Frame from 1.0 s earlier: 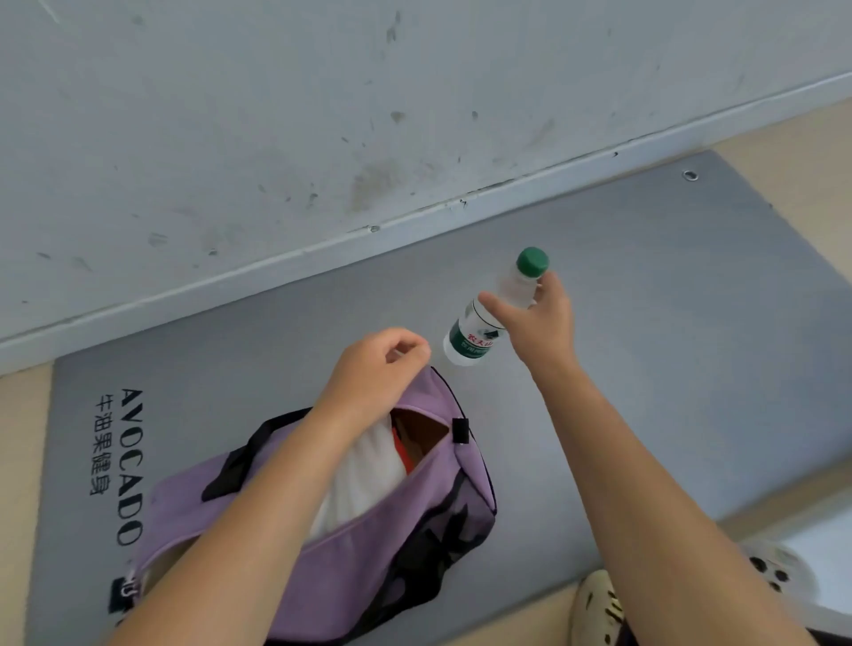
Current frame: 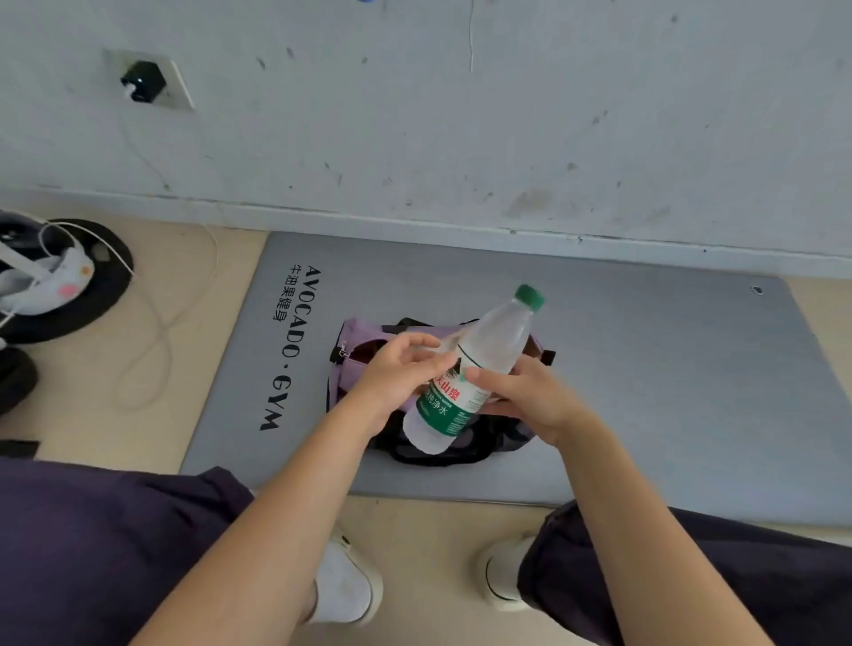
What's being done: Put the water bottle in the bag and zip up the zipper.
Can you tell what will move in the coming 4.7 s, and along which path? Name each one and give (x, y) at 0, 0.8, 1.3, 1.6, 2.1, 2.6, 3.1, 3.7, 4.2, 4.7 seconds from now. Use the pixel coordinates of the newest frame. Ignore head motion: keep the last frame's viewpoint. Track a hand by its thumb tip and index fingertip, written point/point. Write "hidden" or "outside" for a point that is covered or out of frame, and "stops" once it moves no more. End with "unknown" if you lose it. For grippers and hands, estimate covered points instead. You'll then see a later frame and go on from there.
clear water bottle with green cap: (471, 372) (462, 367) (477, 358) (491, 362) (484, 355) (458, 380) (439, 414) stops
left hand: (454, 356)/(443, 345) (425, 361)/(424, 365) (419, 385)/(407, 377) (426, 381)/(429, 412) (421, 410)/(424, 423) (423, 369)/(418, 352) (418, 382)/(401, 397) (379, 370)/(365, 368) (363, 356)/(358, 355) (338, 356)/(342, 352)
right hand: (465, 371)/(458, 359) (447, 364)/(445, 351) (464, 355)/(463, 346) (483, 353)/(476, 348) (473, 352)/(476, 341) (446, 394)/(449, 362) (436, 393)/(445, 387) (416, 399)/(427, 389) (388, 364)/(388, 354) (352, 353)/(351, 348)

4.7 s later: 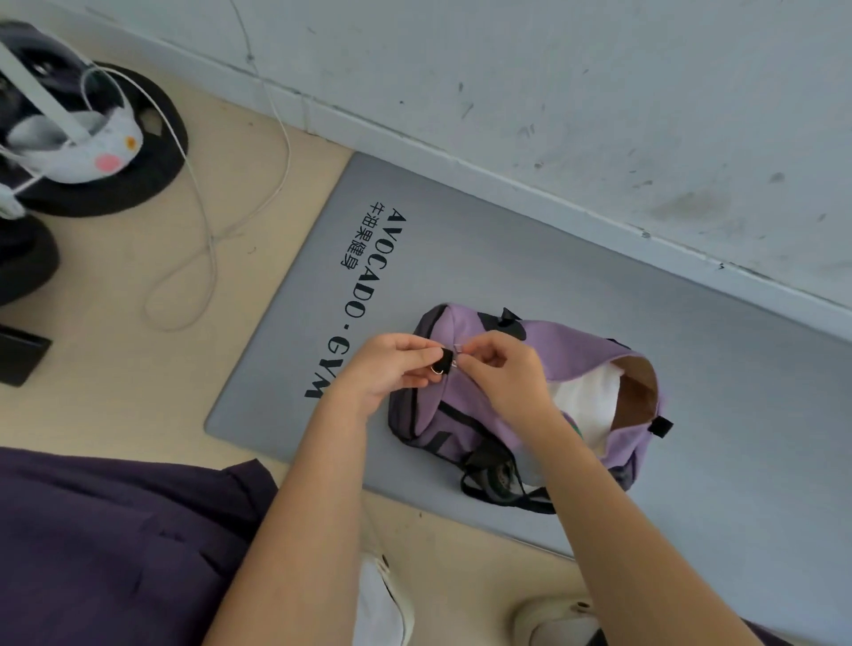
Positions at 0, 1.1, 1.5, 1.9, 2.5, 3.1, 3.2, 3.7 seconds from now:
clear water bottle with green cap: (513, 472) (513, 472) (513, 472) (513, 472) (513, 472) (513, 472) (513, 472) (549, 355)
purple duffel bag with black straps: (527, 404) (543, 411) (555, 411) (546, 410) (557, 414) (550, 415) (552, 415) (570, 327)
left hand: (439, 355)/(443, 351) (517, 388)/(491, 374) (642, 442)/(605, 404) (584, 408)/(567, 413) (527, 414)/(497, 371) (510, 394)/(488, 395) (511, 388)/(486, 391) (524, 312)/(506, 316)
right hand: (459, 359)/(463, 355) (559, 382)/(574, 392) (611, 408)/(620, 416) (642, 426)/(653, 437) (593, 426)/(607, 402) (581, 420)/(612, 410) (602, 407)/(628, 410) (653, 317)/(656, 334)

